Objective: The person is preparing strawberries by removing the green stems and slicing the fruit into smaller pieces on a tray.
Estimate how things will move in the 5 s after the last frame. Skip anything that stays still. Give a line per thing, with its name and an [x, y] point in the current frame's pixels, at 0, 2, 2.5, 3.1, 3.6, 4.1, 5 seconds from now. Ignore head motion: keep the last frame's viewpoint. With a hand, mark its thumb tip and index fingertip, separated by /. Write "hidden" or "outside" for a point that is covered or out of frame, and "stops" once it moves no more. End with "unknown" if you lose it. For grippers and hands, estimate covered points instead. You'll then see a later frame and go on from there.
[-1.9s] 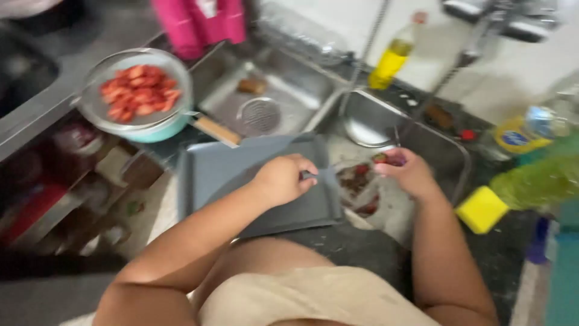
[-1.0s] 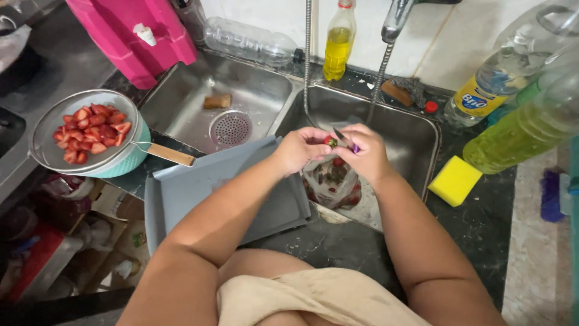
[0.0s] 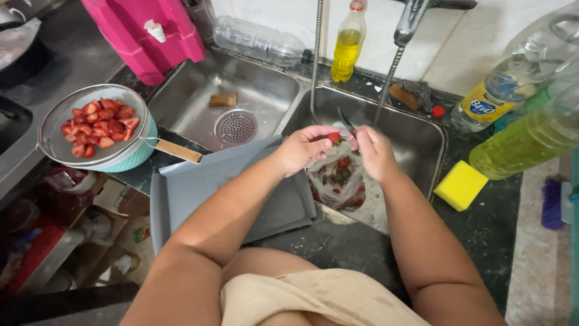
small knife with purple handle: [351, 129] hidden hidden [353, 150] [281, 172] [240, 183] [237, 184]
red strawberry: [334, 138] hidden hidden [234, 173] [227, 178] stops

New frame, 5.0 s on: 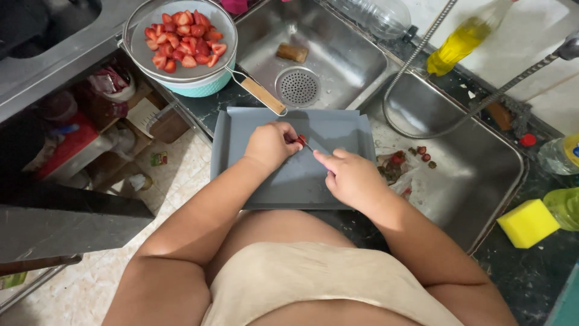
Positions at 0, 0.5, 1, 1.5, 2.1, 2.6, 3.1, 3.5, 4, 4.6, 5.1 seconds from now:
small knife with purple handle: [316, 153] [314, 153] [315, 155] [323, 160] [323, 162] [319, 159] [315, 158] [314, 157] [369, 155] [424, 150] [401, 156]
left hand: [299, 148]/[295, 139] [298, 148]/[292, 139] [298, 149]/[292, 141] [295, 152]/[289, 138] [295, 152]/[296, 139] [296, 152]/[297, 139] [297, 152]/[297, 140] [297, 153]/[299, 143] [299, 153]/[312, 130] [322, 143]/[329, 143] [149, 25]/[157, 15]
right hand: [332, 173]/[314, 151] [328, 171]/[311, 150] [330, 174]/[312, 154] [336, 174]/[318, 157] [339, 176]/[319, 159] [334, 174]/[315, 156] [333, 175]/[313, 157] [331, 173]/[311, 155] [382, 172]/[364, 148] [429, 157]/[422, 140] [401, 159]/[412, 157]

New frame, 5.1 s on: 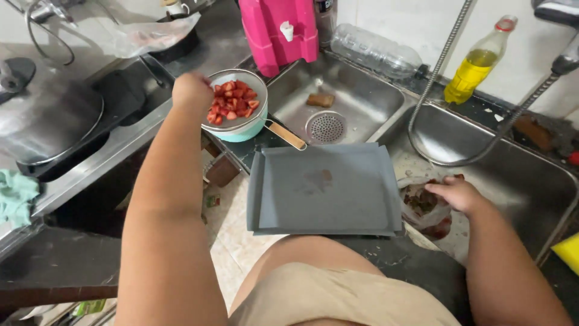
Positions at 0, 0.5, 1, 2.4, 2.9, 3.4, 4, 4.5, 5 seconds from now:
small knife with purple handle: [431, 183] [415, 190] hidden [431, 163] [427, 163] [424, 163] [410, 161] [433, 170] [396, 173]
red strawberry: hidden hidden hidden [411, 162] [411, 164] [412, 164] [409, 160] [386, 158] [321, 179]
left hand: [204, 93]/[210, 87] [250, 88]/[253, 76] [368, 205]/[371, 198] [417, 170]/[415, 154] [415, 168]/[414, 157] [415, 169]/[413, 158] [414, 168]/[413, 156] [390, 170]/[389, 158] [320, 186]/[323, 170]
right hand: [427, 186]/[442, 184] [417, 206]/[424, 203] [413, 214]/[415, 207] [436, 157]/[429, 165] [417, 170]/[426, 164] [414, 169]/[426, 175] [411, 168]/[434, 181] [426, 178]/[442, 185] [407, 186]/[395, 162]

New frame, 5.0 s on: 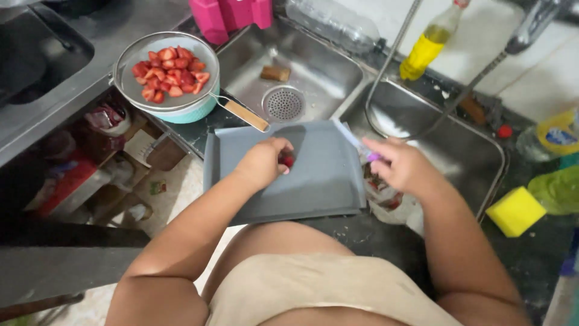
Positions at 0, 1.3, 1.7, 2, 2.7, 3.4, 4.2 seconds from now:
small knife with purple handle: [365, 151] [306, 165] [322, 173] [320, 173] [304, 171] [398, 153] [378, 166]
red strawberry: [288, 160] [291, 157] [289, 160] [290, 162] [291, 162] [295, 165] [155, 59]
left hand: [287, 168]/[289, 151] [293, 163]/[288, 157] [291, 166]/[287, 157] [291, 169]/[289, 159] [290, 171]/[289, 160] [293, 175]/[301, 163] [165, 67]/[154, 51]
right hand: [376, 164]/[365, 140] [323, 181]/[304, 166] [341, 185]/[324, 175] [341, 183]/[323, 175] [323, 184]/[303, 171] [399, 156]/[387, 138] [374, 182]/[379, 177]

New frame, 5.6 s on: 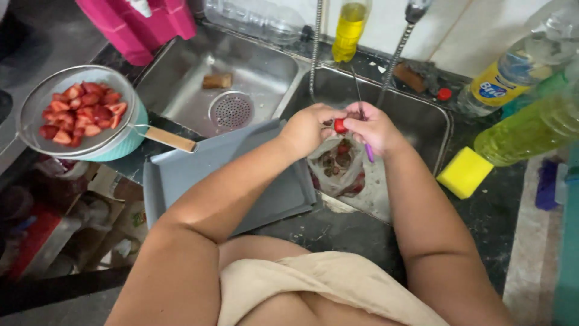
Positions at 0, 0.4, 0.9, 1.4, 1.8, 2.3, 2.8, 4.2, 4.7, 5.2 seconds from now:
small knife with purple handle: [363, 116] [354, 116] [351, 97] [345, 103] [344, 103] [343, 102] [341, 118] [251, 172] [249, 177] [249, 177]
red strawberry: [340, 126] [332, 114] [335, 109] [338, 109] [338, 108] [338, 108] [323, 108] [235, 168] stops
left hand: [335, 129]/[344, 113] [335, 126]/[334, 107] [335, 117]/[338, 100] [341, 117]/[341, 102] [343, 116]/[342, 102] [346, 114]/[339, 104] [330, 116]/[325, 101] [237, 173]/[232, 162] stops
right hand: [344, 122]/[344, 112] [335, 121]/[343, 109] [354, 105]/[350, 115] [337, 118]/[356, 117] [338, 114]/[356, 122] [346, 110]/[355, 121] [344, 114]/[359, 127] [267, 184]/[250, 169] [265, 189]/[247, 176] [264, 187]/[245, 174]

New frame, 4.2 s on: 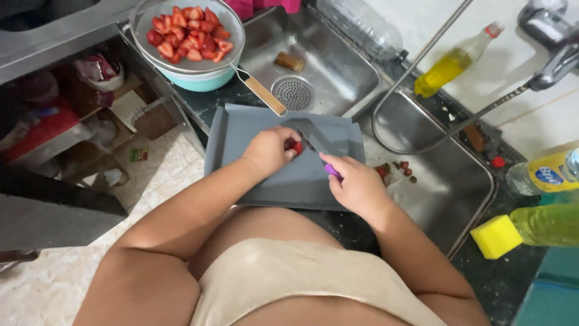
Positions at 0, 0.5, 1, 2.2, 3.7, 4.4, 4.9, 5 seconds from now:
small knife with purple handle: [321, 158] [319, 161] [313, 162] [318, 159] [311, 163] [361, 154] [415, 160] [408, 165]
red strawberry: [297, 148] [296, 145] [296, 147] [296, 147] [298, 146] [296, 148] [322, 131] hidden
left hand: [298, 153]/[297, 141] [298, 151]/[296, 141] [298, 153]/[296, 143] [296, 153]/[292, 145] [297, 153]/[291, 150] [301, 161]/[294, 134] [319, 134]/[319, 131] [313, 101]/[314, 98]
right hand: [332, 175]/[321, 155] [330, 179]/[317, 160] [324, 176]/[309, 157] [330, 179]/[315, 159] [320, 179]/[304, 158] [373, 173]/[358, 148] [416, 167]/[414, 152] [412, 171]/[407, 160]

